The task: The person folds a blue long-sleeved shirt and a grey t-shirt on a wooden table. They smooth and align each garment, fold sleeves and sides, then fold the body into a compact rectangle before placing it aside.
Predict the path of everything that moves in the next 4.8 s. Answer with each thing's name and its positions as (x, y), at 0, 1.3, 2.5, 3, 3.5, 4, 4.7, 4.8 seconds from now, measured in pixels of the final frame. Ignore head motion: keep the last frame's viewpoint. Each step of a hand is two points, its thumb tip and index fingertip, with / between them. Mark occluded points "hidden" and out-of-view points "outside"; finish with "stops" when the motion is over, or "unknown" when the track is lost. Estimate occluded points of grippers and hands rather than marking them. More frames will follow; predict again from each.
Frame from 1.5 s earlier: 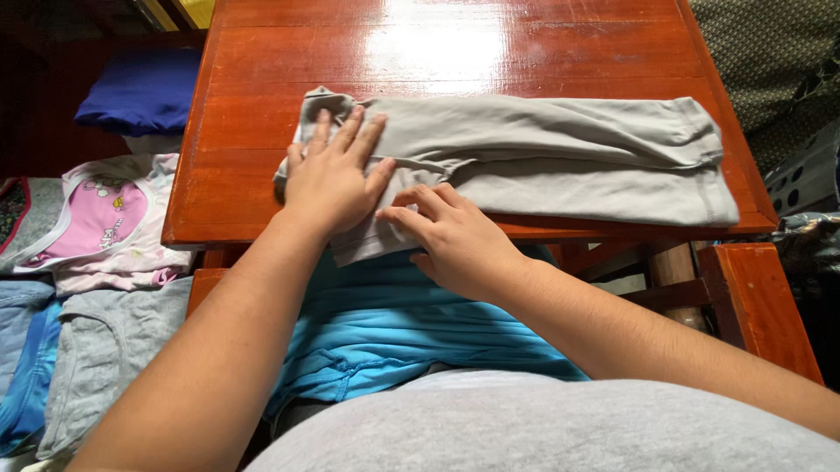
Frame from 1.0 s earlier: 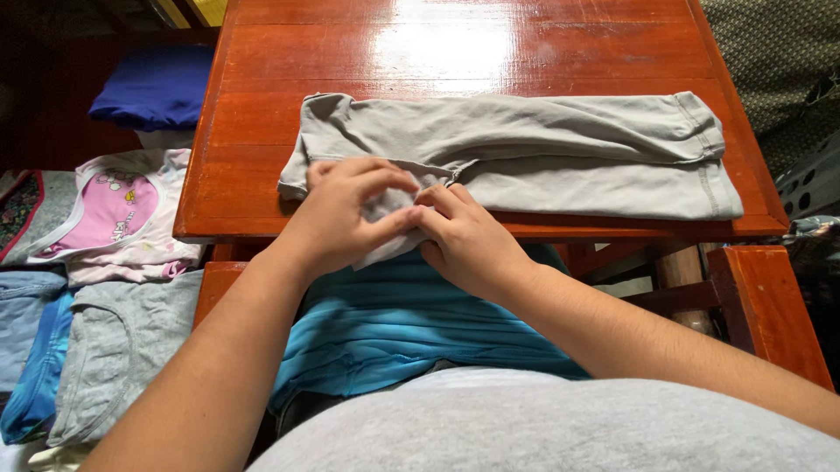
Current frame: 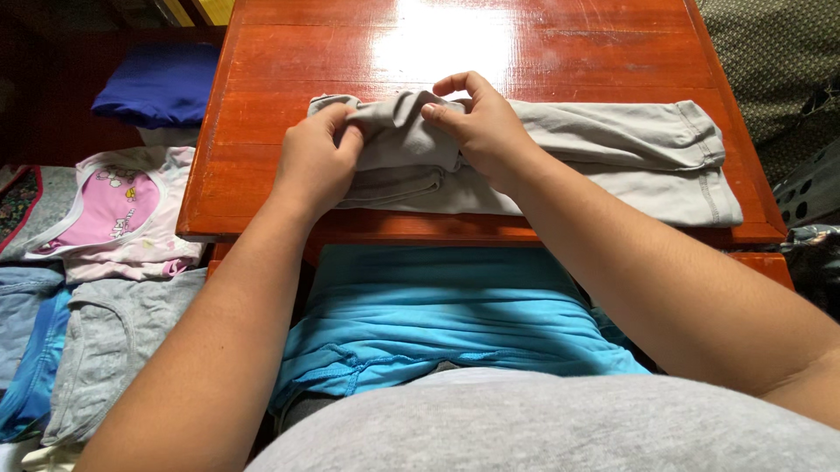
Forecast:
grey t-shirt: (528, 155) (491, 160) (481, 171) (485, 150) (393, 157) (446, 157) (399, 157) (401, 161)
left hand: (359, 125)/(362, 118) (448, 178)/(443, 155) (423, 186)/(405, 165) (405, 92)/(476, 89) (426, 108)/(488, 102) (461, 80)/(462, 77) (481, 161)/(478, 121) (478, 163)/(477, 122)
right hand: (422, 108)/(432, 90) (681, 120)/(711, 124) (674, 150)/(660, 154) (578, 86)/(565, 36) (450, 162)/(456, 120) (453, 163)/(462, 119) (501, 157)/(520, 118) (516, 150)/(552, 112)

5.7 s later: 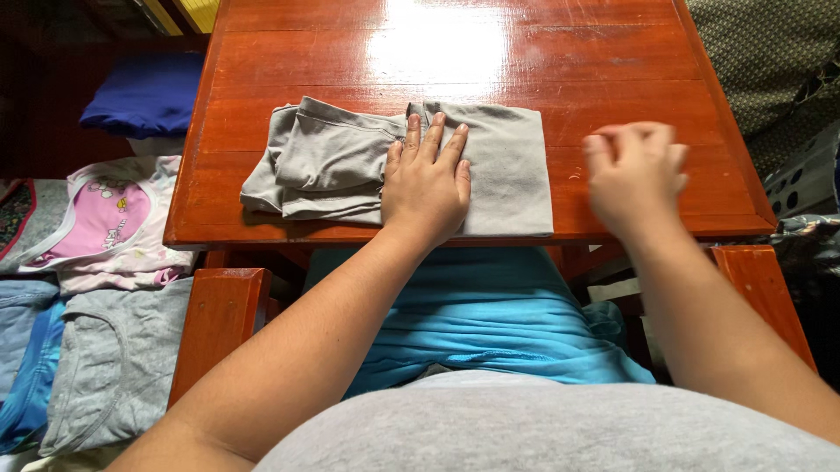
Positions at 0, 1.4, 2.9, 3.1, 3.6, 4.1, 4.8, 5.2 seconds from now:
grey t-shirt: (394, 168) (379, 152) (396, 162) (404, 163) (407, 158) (364, 64) (402, 180) (421, 178)
left hand: (465, 164)/(462, 123) (338, 120)/(390, 95) (369, 145)/(347, 96) (358, 150)/(331, 107) (370, 161)/(337, 139) (286, 67)/(383, 74) (335, 143)/(397, 125) (373, 182)/(410, 168)
right hand: (593, 144)/(612, 140) (344, 169)/(334, 113) (403, 164)/(439, 103) (425, 168)/(473, 108) (438, 161)/(475, 169) (405, 134)/(413, 105) (371, 121)/(382, 86) (376, 100)/(386, 92)

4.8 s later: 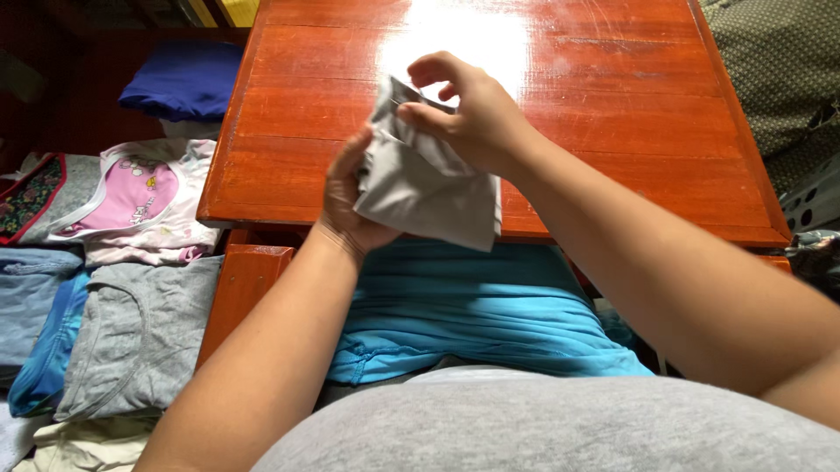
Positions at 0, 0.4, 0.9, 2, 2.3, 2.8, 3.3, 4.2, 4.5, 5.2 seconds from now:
grey t-shirt: (427, 173) (444, 173) (443, 166) (444, 171) (443, 173) (444, 175) (443, 169) (438, 157) (428, 150) (277, 173)
left hand: (367, 132)/(426, 118) (399, 174)/(434, 162) (403, 174)/(439, 160) (395, 164)/(436, 147) (395, 166)/(435, 145) (393, 165)/(432, 146) (395, 168)/(430, 151) (401, 172)/(439, 150) (376, 174)/(428, 147) (218, 211)/(278, 168)
right hand: (400, 113)/(413, 80) (405, 93)/(415, 87) (404, 108)/(397, 94) (382, 126)/(421, 128) (392, 129)/(391, 108) (389, 140)/(407, 132) (400, 160)/(422, 152) (408, 105)/(417, 87) (435, 115)/(447, 86) (324, 165)/(308, 162)

